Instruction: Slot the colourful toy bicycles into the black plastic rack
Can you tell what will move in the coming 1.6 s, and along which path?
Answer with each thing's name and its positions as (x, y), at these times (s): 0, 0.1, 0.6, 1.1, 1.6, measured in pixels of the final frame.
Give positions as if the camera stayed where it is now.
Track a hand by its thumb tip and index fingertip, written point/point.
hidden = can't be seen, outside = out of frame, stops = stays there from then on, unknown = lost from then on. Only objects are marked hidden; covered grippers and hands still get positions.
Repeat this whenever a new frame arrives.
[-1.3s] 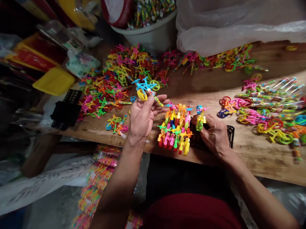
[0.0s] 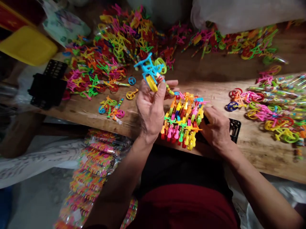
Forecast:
blue toy bicycle with yellow and green wheels: (152, 70) (155, 69) (178, 46) (236, 103) (247, 140)
left hand: (169, 80)/(166, 81) (170, 80)/(167, 81) (204, 75)/(187, 74) (223, 126)/(229, 92) (233, 138)/(251, 126)
right hand: (202, 116)/(202, 123) (201, 116)/(199, 121) (225, 107)/(221, 97) (227, 120)/(228, 120) (226, 152)/(222, 149)

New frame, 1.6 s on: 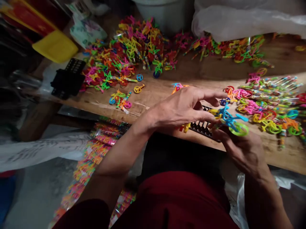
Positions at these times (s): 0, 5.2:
blue toy bicycle with yellow and green wheels: (229, 121) (191, 121)
left hand: (214, 112)/(228, 105) outside
right hand: (213, 131)/(211, 131) (202, 79)/(194, 79)

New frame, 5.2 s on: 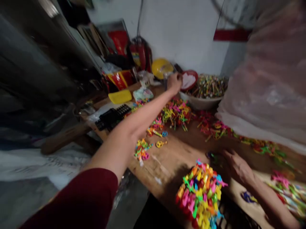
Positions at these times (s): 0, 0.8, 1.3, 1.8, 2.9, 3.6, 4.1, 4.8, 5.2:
black plastic rack: (226, 207) (226, 207) (226, 207) (226, 207) (226, 207) (226, 207) (226, 207) (226, 207) (224, 223)
small white paper slip: (182, 78) (185, 151) stops
green toy bicycle with navy wheel: (214, 158) (225, 171) (231, 178) stops
pink toy bicycle with yellow-green wheels: hidden hidden hidden (237, 156) (239, 204) (226, 196) hidden hidden hidden
orange toy bicycle with red wheels: hidden hidden hidden (210, 161) (199, 153) (206, 165) (233, 193) (240, 214) outside
left hand: (181, 81)/(183, 81) (185, 149)/(186, 146) (197, 134)/(198, 133) (222, 143)/(218, 144) (210, 147)/(207, 150) (226, 161)/(218, 159) (255, 199)/(248, 196) (233, 213)/(243, 198) (232, 214)/(246, 202)
right hand: (226, 161)/(216, 156) (234, 176)/(231, 170) (210, 138)/(208, 140) (244, 165)/(242, 166) (235, 207)/(231, 204) (226, 200)/(220, 197) (277, 228)/(284, 215) outside/(246, 228) outside

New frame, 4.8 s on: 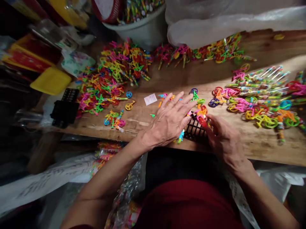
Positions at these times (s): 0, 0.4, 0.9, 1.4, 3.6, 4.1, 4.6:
orange toy bicycle with red wheels: (202, 117) (204, 126) (202, 137) (190, 134) (177, 138) stops
toy bicycle with navy and red wheels: hidden hidden hidden hidden (200, 81) (213, 80) (223, 108)
left hand: (189, 116)/(197, 103) (189, 118)/(200, 104) (187, 121)/(196, 105) (184, 121)/(195, 104) (176, 71)/(175, 69) (180, 67)/(177, 66) unknown
right hand: (206, 125)/(204, 122) (202, 134)/(200, 131) (197, 138)/(194, 133) (190, 137)/(187, 138) (210, 85)/(211, 87) (216, 79)/(214, 85) (223, 116)/(221, 115)

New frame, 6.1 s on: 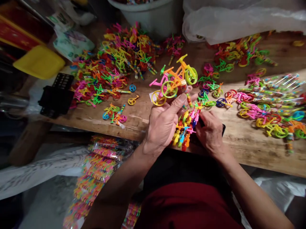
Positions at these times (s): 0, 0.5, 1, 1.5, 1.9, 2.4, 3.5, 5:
orange toy bicycle with lime wheels: (180, 78) (198, 67) (240, 99) (198, 140) (193, 141) (191, 143) (191, 143) hidden
pink toy bicycle with yellow and pink wheels: (164, 87) (173, 77) (182, 84) (166, 103) (168, 103) (184, 97) (202, 117) hidden
left hand: (187, 96)/(190, 82) (207, 88)/(203, 85) (213, 101)/(206, 94) (190, 111)/(191, 106) (188, 112)/(191, 106) (208, 115)/(208, 109) (204, 111)/(212, 104) unknown
right hand: (197, 118)/(194, 123) (219, 112)/(215, 105) (225, 123)/(223, 122) (199, 143)/(194, 142) (196, 141)/(191, 142) (214, 136)/(211, 130) (204, 122)/(199, 125) (188, 57)/(188, 54)

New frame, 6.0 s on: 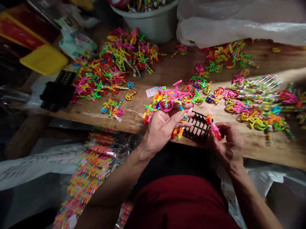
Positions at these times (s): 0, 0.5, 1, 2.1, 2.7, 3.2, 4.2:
pink toy bicycle with red wheels: (214, 128) (194, 129) (187, 134) (186, 135) hidden hidden hidden
pink toy bicycle with magenta and red wheels: (176, 97) (166, 97) (163, 97) (234, 136) (196, 122) (197, 122) (206, 119)
left hand: (191, 112)/(193, 110) (183, 109)/(187, 106) (180, 109)/(186, 104) (220, 142)/(222, 134) (187, 126)/(183, 118) (187, 128)/(185, 125) (190, 129)/(191, 102)
right hand: (211, 130)/(213, 127) (192, 133)/(188, 131) (189, 136)/(182, 131) unknown

